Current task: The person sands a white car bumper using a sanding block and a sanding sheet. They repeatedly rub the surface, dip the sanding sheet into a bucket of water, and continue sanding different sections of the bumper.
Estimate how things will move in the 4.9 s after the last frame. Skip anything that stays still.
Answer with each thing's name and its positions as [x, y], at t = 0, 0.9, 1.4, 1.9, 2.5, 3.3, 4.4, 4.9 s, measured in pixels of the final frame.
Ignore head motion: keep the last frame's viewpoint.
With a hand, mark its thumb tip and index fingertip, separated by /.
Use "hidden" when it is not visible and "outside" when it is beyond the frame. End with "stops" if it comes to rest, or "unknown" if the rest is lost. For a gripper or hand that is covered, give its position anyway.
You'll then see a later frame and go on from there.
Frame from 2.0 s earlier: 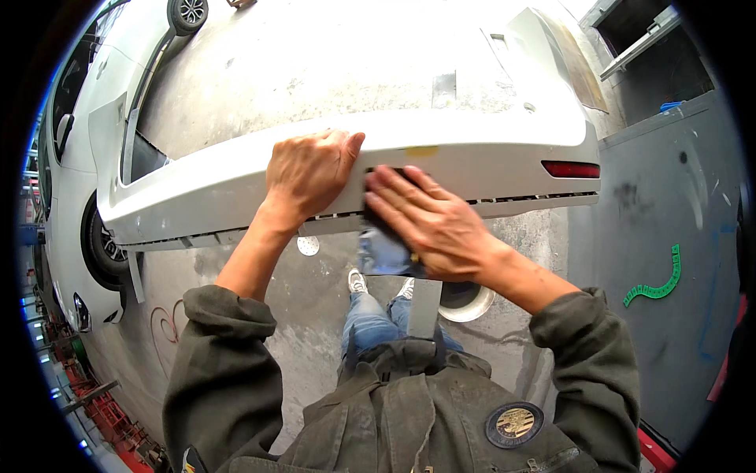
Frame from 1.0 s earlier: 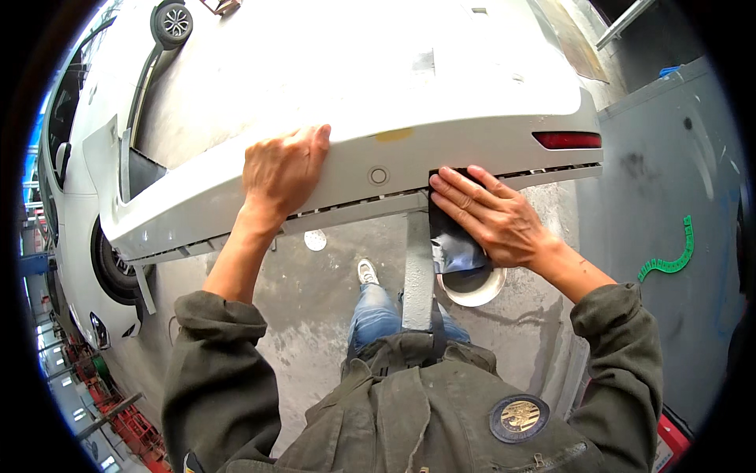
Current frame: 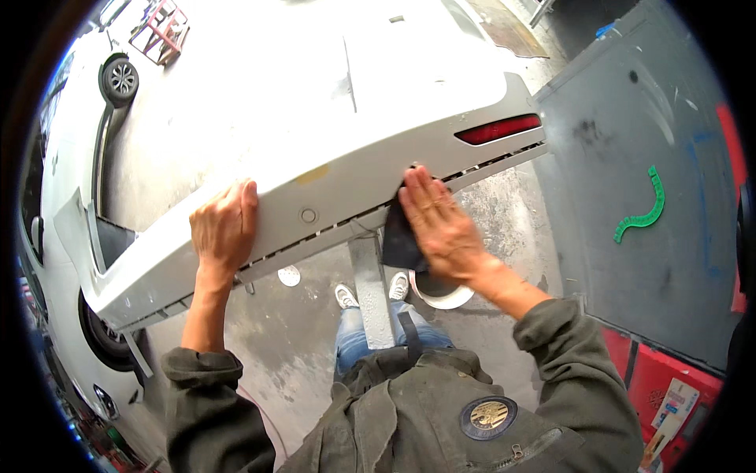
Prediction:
black sanding sheet with block: [408, 231] [405, 187] [414, 197] [402, 215] [378, 234] [415, 121] [287, 186] [446, 119]
left hand: [252, 181]/[250, 185] [241, 186]/[239, 185] [244, 189]/[243, 186] [250, 183]/[250, 180] [252, 185]/[249, 186] [213, 264]/[180, 237] [181, 294]/[152, 261] [244, 270]/[224, 218]
right hand: [424, 232]/[401, 181] [421, 196]/[427, 140] [429, 211]/[430, 156] [418, 229]/[405, 178] [409, 220]/[370, 187] [404, 142]/[400, 131] [300, 208]/[277, 183] [440, 131]/[443, 123]

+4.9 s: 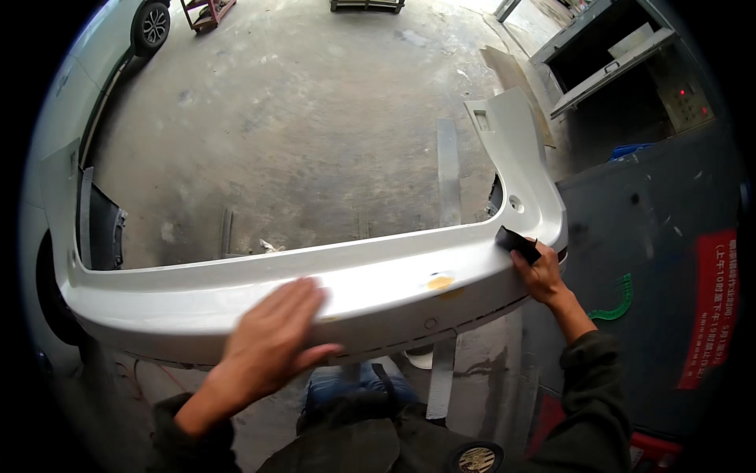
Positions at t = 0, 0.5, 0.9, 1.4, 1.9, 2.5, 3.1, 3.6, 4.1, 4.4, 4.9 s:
black sanding sheet with block: [517, 244] [513, 245] [511, 243] [517, 204] [534, 223] [536, 211] [556, 225] [559, 233] [538, 211] [573, 222] [511, 328]
left hand: [334, 354]/[314, 294] [401, 322]/[394, 280] [413, 310]/[400, 268] [418, 321]/[398, 268] [375, 351]/[347, 299] [250, 360]/[205, 316] [157, 355]/[149, 323] [148, 352]/[143, 321] [150, 338]/[147, 316] [267, 334]/[254, 296] [391, 304]/[385, 270]
right hand: [513, 255]/[510, 243] [507, 256]/[505, 240] [508, 253]/[505, 239] [522, 206]/[516, 219] [532, 239]/[530, 218] [539, 233]/[537, 211] [560, 236]/[559, 224] [556, 245]/[562, 224] [542, 212]/[535, 209] [589, 226]/[579, 212] [528, 329]/[517, 314]

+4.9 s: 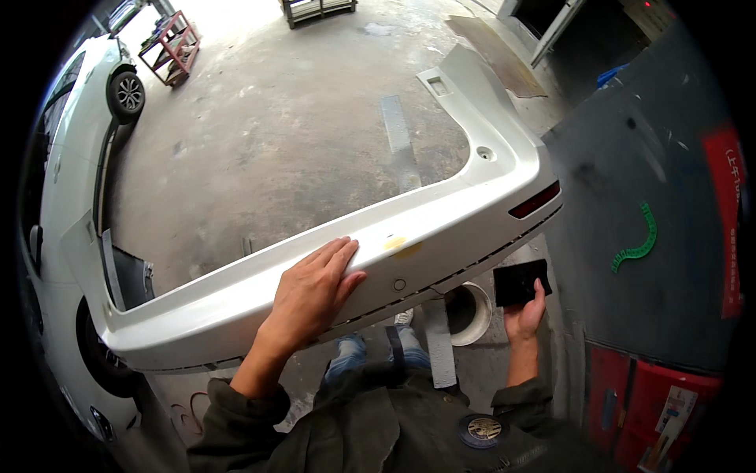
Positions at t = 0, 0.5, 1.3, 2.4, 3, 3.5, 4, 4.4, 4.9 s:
black sanding sheet with block: [521, 283] [524, 284] [513, 263] [535, 283] [582, 286] [450, 283] [433, 299] [449, 322] [509, 345]
left hand: [362, 276]/[352, 246] [427, 244]/[402, 221] [399, 265]/[373, 244] [366, 312]/[348, 275] [179, 366]/[170, 345] [179, 396]/[173, 363] [179, 368]/[171, 343] [234, 342]/[218, 311] [435, 232]/[405, 220]
right hand: [538, 279]/[524, 266] [541, 282]/[528, 271] [528, 250]/[517, 240] [541, 261]/[529, 254] [592, 269]/[586, 267] [458, 291]/[448, 283] [449, 307]/[439, 295] [460, 332]/[462, 324] [506, 353]/[503, 336]

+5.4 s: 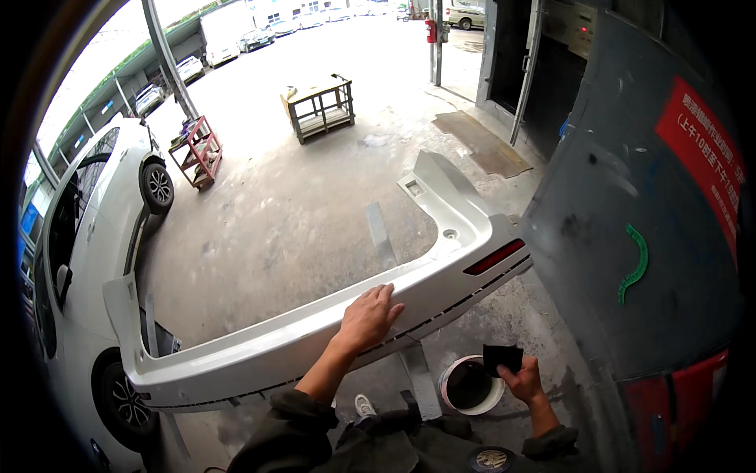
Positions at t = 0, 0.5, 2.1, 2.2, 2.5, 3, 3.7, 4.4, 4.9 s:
black sanding sheet with block: [502, 361] [513, 345] [415, 287] [435, 275] [471, 260] [478, 259] [480, 258] [428, 274] [305, 330]
left hand: [401, 306]/[389, 286] [396, 311]/[383, 293] [346, 364]/[320, 334] [344, 367]/[317, 337] [267, 395]/[242, 373] [261, 384]/[238, 369] [253, 397]/[230, 377] [276, 370]/[254, 352] [287, 361]/[264, 343]
right hand: [498, 368]/[497, 361] [512, 347]/[509, 344] [419, 300]/[408, 285] [436, 286]/[426, 273] [463, 271]/[463, 263] [469, 272]/[473, 269] [472, 272]/[475, 267] [428, 284]/[431, 274] [312, 343]/[303, 325]

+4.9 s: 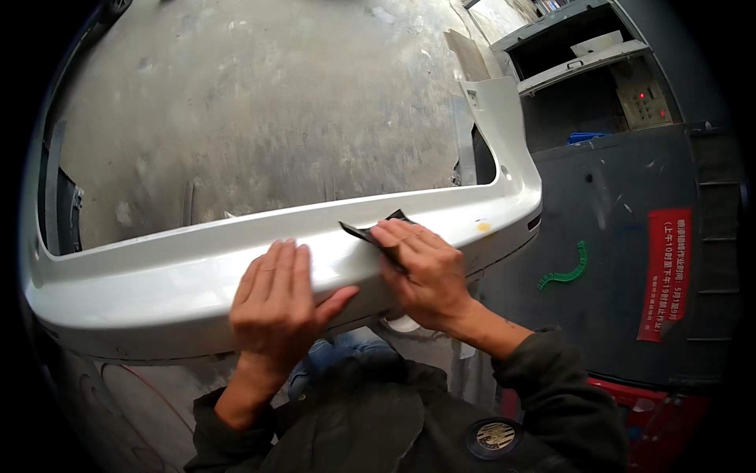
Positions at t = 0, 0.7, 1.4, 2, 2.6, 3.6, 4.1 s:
black sanding sheet with block: [378, 235] [543, 307] [493, 381] [512, 380] [534, 251] [450, 188] [448, 184]
left hand: [347, 286]/[298, 247] [333, 312]/[335, 295] [388, 240]/[370, 208] [429, 177]/[387, 173] [403, 193]/[373, 202] [478, 255]/[456, 257] [481, 240]/[452, 247]
right hand: [389, 260]/[377, 227] [549, 317]/[550, 304] [497, 378]/[491, 393] [519, 377]/[510, 384] [541, 247]/[534, 244] [456, 182]/[446, 183] [453, 182]/[443, 182]

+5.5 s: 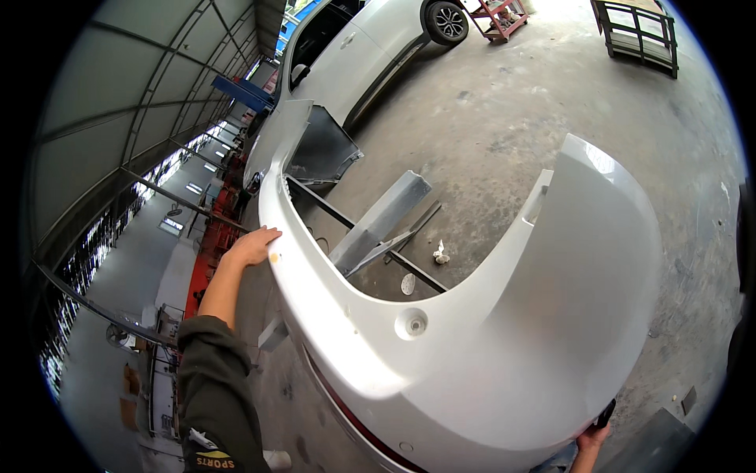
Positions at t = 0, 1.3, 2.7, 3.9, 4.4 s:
left hand: [269, 245]/[278, 235] [264, 269]/[294, 250] [263, 242]/[278, 222] [292, 323]/[340, 305] [282, 261]/[295, 250]
right hand: [608, 412]/[599, 402] [615, 404]/[606, 395] [626, 410]/[617, 403] [618, 403]/[609, 395] [618, 405]/[609, 397]

